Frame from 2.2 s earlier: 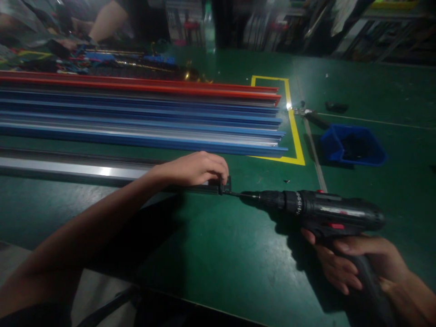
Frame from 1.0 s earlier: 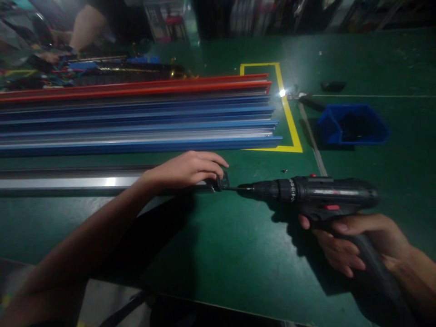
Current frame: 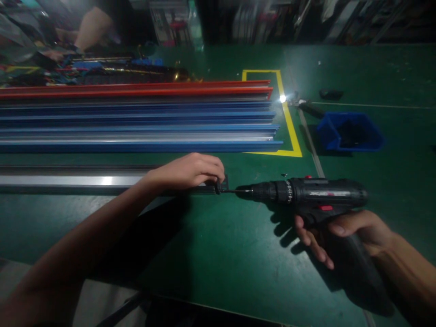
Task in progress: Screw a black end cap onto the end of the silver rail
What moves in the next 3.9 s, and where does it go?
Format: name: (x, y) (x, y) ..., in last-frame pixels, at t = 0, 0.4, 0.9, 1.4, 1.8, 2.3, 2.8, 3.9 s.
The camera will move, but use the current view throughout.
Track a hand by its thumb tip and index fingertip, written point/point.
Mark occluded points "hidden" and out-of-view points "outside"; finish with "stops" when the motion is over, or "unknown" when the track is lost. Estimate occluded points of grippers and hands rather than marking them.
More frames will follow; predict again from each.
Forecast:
right hand: (337, 230)/(300, 223) (326, 217)/(307, 224) (327, 220)/(301, 219) (325, 222)/(307, 225) (322, 220)/(307, 224) stops

